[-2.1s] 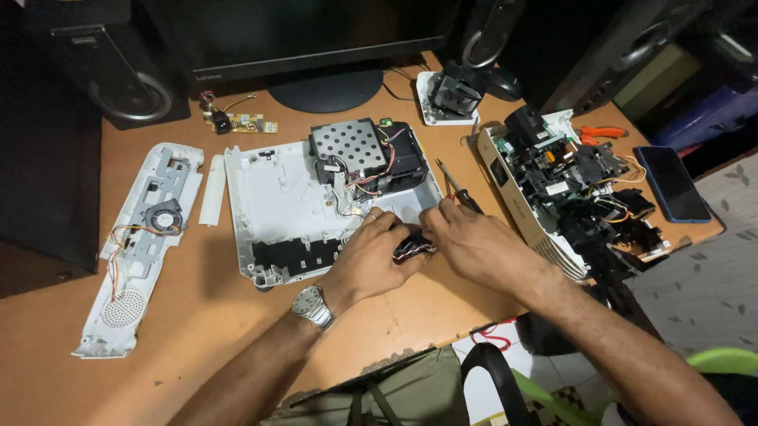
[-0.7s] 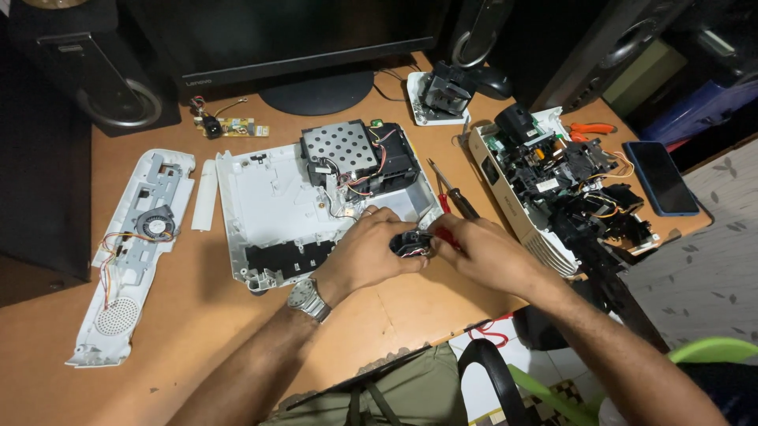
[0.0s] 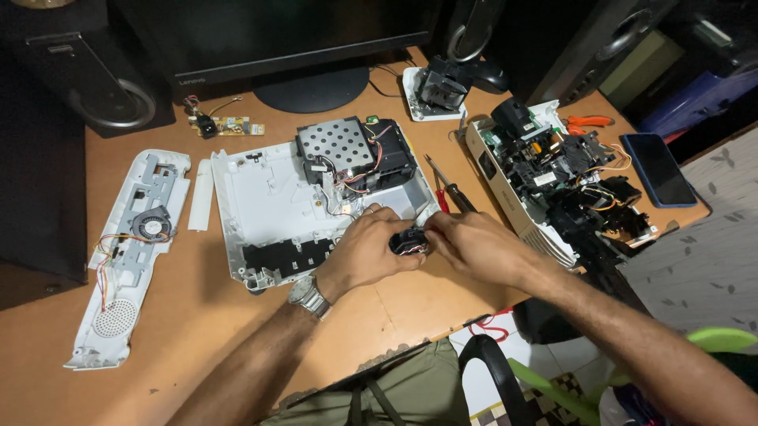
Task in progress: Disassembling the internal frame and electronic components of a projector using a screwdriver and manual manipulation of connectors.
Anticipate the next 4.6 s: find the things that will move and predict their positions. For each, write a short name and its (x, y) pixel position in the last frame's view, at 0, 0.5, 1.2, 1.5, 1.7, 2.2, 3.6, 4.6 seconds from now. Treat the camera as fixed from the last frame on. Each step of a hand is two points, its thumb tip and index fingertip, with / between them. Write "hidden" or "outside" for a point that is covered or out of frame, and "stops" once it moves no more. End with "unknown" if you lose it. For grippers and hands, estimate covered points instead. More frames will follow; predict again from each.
right hand: (431, 233)/(434, 239) (442, 240)/(432, 239) (430, 256)/(435, 235) (431, 234)/(435, 229) (435, 239)/(432, 235) (436, 240)/(442, 235) (431, 233)/(439, 225) (435, 239)/(440, 230)

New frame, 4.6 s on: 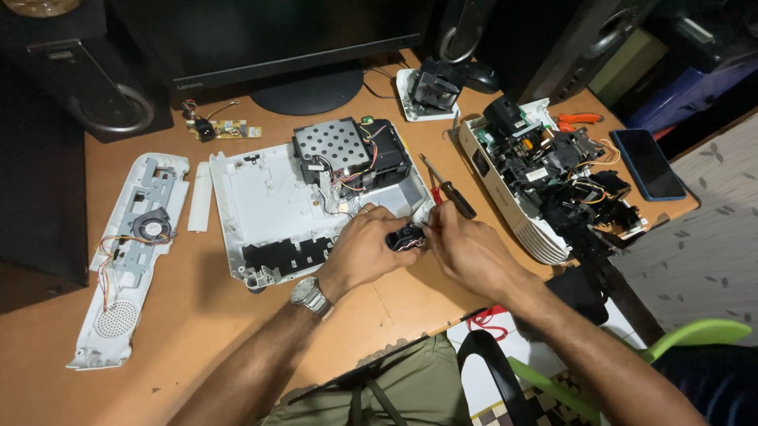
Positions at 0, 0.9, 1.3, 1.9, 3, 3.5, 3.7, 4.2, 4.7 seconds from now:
stubby red-handled screwdriver: hidden hidden hidden (446, 220) (429, 215) (453, 138) (427, 123) (437, 120) (451, 173)
left hand: (420, 257)/(409, 232) (421, 255)/(408, 232) (417, 255)/(408, 226) (418, 255)/(408, 221) (419, 259)/(408, 223) (418, 257)/(405, 214) stops
right hand: (431, 234)/(436, 225) (426, 227)/(431, 218) (429, 222)/(440, 218) (424, 221)/(435, 207) (404, 233)/(419, 234) (434, 156)/(446, 159) (418, 131)/(424, 130) (445, 122)/(443, 129) (447, 182)/(457, 175)

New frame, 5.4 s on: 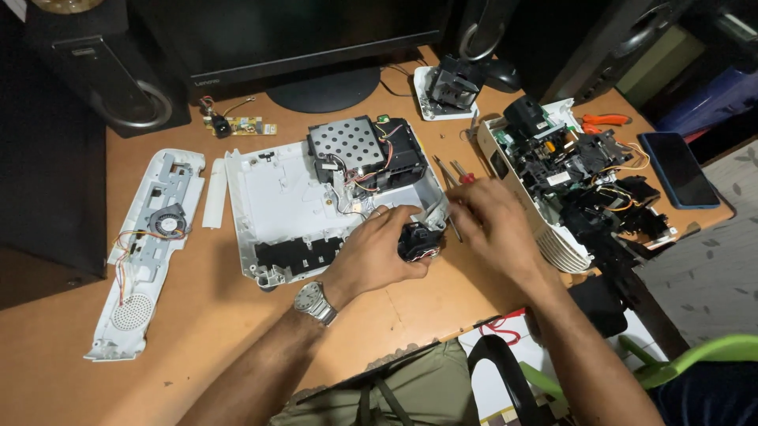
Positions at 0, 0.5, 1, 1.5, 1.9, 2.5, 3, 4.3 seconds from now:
small round speaker in black bracket with wires: (418, 240) (415, 242) (414, 243) (419, 242) (422, 245) (423, 240) (408, 214) (316, 195)
left hand: (427, 265)/(421, 211) (426, 266)/(417, 213) (427, 267)/(417, 211) (432, 269)/(419, 211) (435, 270)/(421, 211) (437, 267)/(424, 204) (402, 194)/(407, 196) (284, 193)/(295, 178)
right hand: (451, 211)/(449, 198) (421, 240)/(426, 233) (424, 238)/(426, 234) (422, 229)/(425, 230) (427, 233)/(430, 230) (424, 223)/(428, 219) (432, 202)/(414, 183) (337, 220)/(336, 177)

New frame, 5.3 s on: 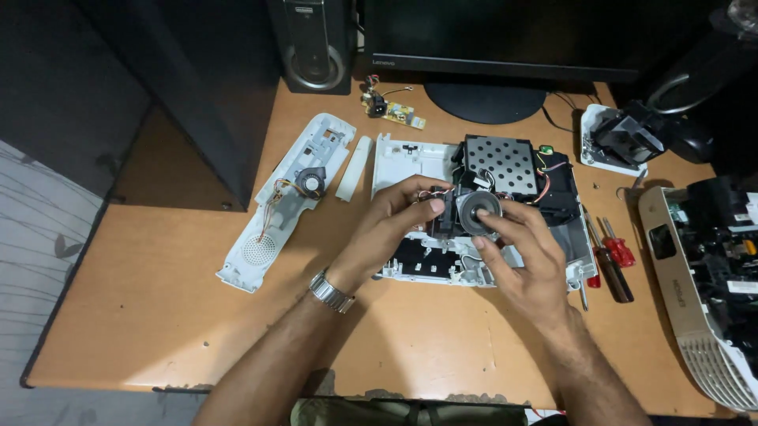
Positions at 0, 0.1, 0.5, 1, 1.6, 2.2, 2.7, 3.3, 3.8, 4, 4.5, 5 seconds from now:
small round speaker in black bracket with wires: (468, 213) (468, 213) (468, 214) (468, 214) (467, 216) (467, 216) (469, 217) (470, 218) (440, 179) (371, 151) (244, 230) (251, 241)
left hand: (436, 202)/(449, 185) (436, 200)/(449, 185) (441, 200)/(455, 185) (442, 201)/(456, 184) (446, 204)/(459, 183) (463, 216)/(461, 185) (466, 219)/(463, 189) (465, 218)/(464, 188) (428, 182)/(414, 148) (356, 160)/(334, 134) (237, 225)/(222, 214) (240, 234)/(235, 222)
right hand: (482, 236)/(484, 214) (482, 238)/(501, 204) (483, 236)/(497, 206) (484, 235)/(483, 213) (480, 239)/(503, 205) (488, 244)/(508, 207) (509, 233)/(505, 207) (515, 234)/(506, 209) (528, 230)/(525, 199) (518, 222)/(511, 203) (501, 229)/(492, 214) (592, 211)/(573, 196)

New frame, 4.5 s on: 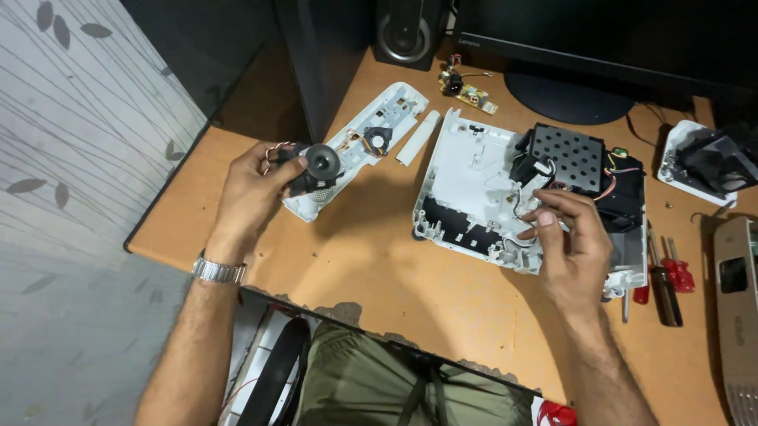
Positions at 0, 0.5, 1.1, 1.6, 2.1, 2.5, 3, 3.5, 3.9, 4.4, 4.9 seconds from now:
long yellow-handled screwdriver: hidden hidden hidden hidden hidden hidden hidden outside (757, 147) (709, 131) (657, 154)
left hand: (309, 158)/(297, 148) (308, 169)/(306, 159) (302, 168)/(297, 154) (289, 235)/(295, 253) unknown
right hand: (551, 211)/(545, 197) (653, 206)/(636, 191) (709, 208)/(688, 192) (748, 210)/(724, 199) (695, 204)/(689, 201) (668, 244)/(669, 241) (641, 249)/(647, 247) (749, 203)/(745, 205) (720, 136)/(747, 119) (694, 115)/(699, 125) (651, 142)/(645, 145)

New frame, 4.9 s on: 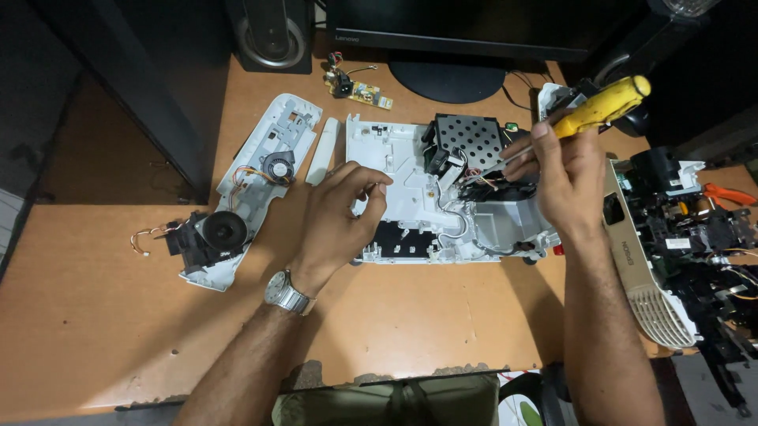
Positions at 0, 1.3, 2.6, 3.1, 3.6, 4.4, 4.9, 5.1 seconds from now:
long yellow-handled screwdriver: (554, 133) (506, 144) (531, 124) (523, 123) (524, 132) (527, 128) (520, 130) (533, 126)
left hand: (376, 188)/(391, 185) (473, 149)/(482, 105) (577, 104)/(582, 78) (561, 103)/(531, 74) (565, 109)/(595, 61) (548, 120)/(587, 47) (555, 128)/(567, 62) (560, 128)/(565, 70)
right hand: (549, 124)/(541, 125) (493, 152)/(484, 146) (503, 143)/(503, 145) (504, 147)/(490, 133) (512, 146)/(493, 134) (501, 153)/(498, 138) (495, 164)/(498, 168) (493, 164)/(495, 156)

